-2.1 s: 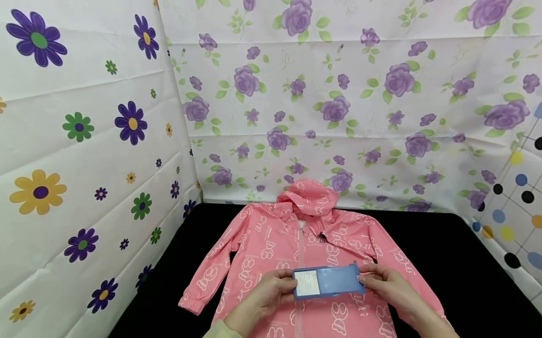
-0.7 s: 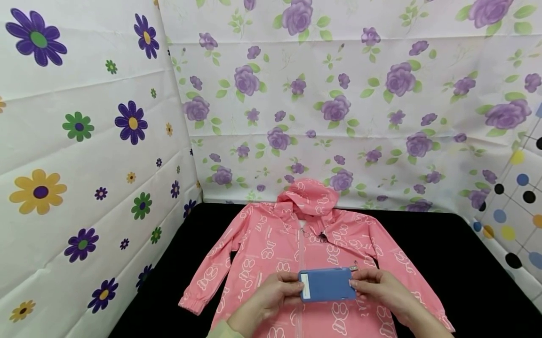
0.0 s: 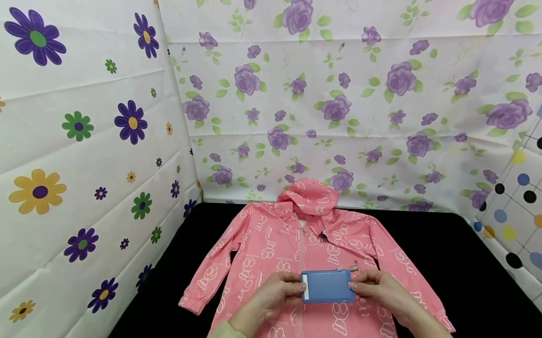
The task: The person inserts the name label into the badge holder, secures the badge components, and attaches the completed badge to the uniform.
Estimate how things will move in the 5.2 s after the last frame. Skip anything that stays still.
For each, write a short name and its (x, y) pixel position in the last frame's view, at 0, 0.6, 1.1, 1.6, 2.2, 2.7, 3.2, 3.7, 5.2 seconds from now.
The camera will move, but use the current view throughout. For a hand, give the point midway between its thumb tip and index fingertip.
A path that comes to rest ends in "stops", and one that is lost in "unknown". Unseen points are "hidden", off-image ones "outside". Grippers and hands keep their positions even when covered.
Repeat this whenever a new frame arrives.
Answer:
right hand: (344, 280) (344, 282) (343, 283) (342, 283) (342, 284) (341, 284) (341, 282) (352, 263) (345, 263)

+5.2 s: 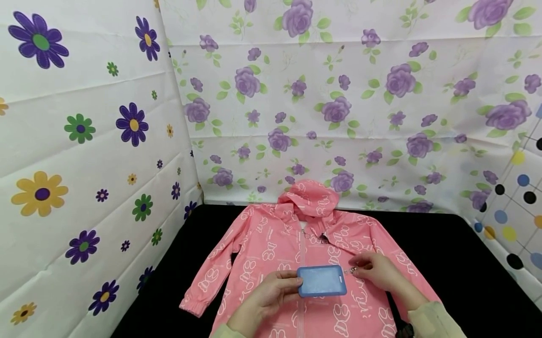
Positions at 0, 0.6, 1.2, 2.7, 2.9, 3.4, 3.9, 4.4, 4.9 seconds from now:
blue badge holder with clip: (322, 281) (321, 280) (322, 280) (320, 278) (320, 277) (320, 277) (320, 277) (320, 277) (322, 269)
right hand: (346, 265) (347, 266) (351, 260) (348, 255) (347, 257) (347, 256) (344, 255) (343, 255) (344, 248)

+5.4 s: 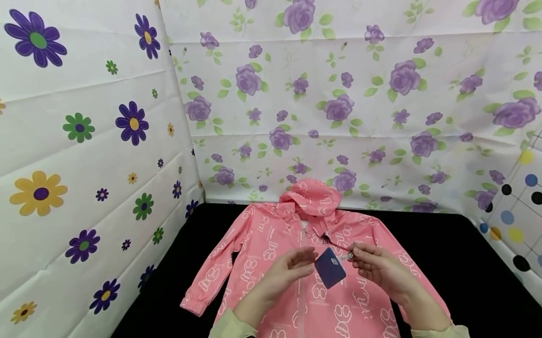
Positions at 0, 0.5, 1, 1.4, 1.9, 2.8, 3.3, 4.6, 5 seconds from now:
blue badge holder with clip: (329, 269) (329, 277) (325, 286) (322, 290) (322, 291) (324, 286) (320, 290) (318, 282) (319, 283)
left hand: (310, 256) (326, 261) (328, 269) (329, 270) (330, 270) (331, 275) (328, 276) (323, 269) (323, 271)
right hand: (345, 247) (339, 250) (338, 252) (337, 253) (337, 253) (335, 258) (334, 259) (331, 252) (327, 249)

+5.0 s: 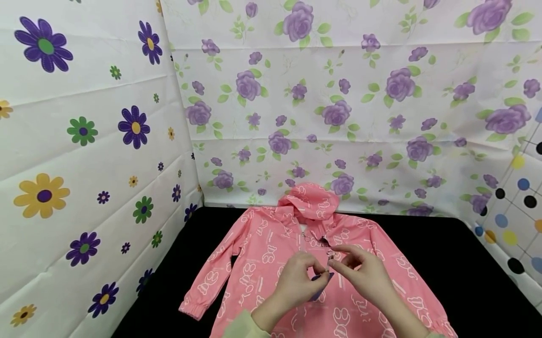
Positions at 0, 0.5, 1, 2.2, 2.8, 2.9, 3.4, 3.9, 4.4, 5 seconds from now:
blue badge holder with clip: (318, 285) (319, 292) (327, 296) (320, 302) (323, 308) (322, 308) (318, 306) (313, 304) stops
left hand: (322, 273) (326, 273) (319, 259) (319, 254) (320, 255) (319, 255) (313, 256) (314, 255) (312, 255) (310, 252)

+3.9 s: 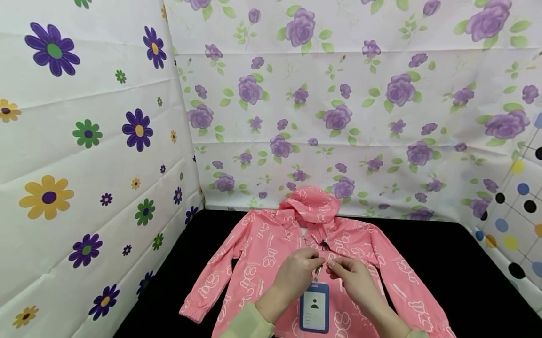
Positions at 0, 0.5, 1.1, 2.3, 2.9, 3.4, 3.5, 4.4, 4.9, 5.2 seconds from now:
blue badge holder with clip: (314, 307) (314, 307) (312, 308) (275, 287) (274, 280) stops
left hand: (315, 258) (313, 258) (311, 255) (273, 244) (273, 242) (274, 244) stops
right hand: (324, 260) (323, 259) (321, 258) (292, 243) (285, 237) stops

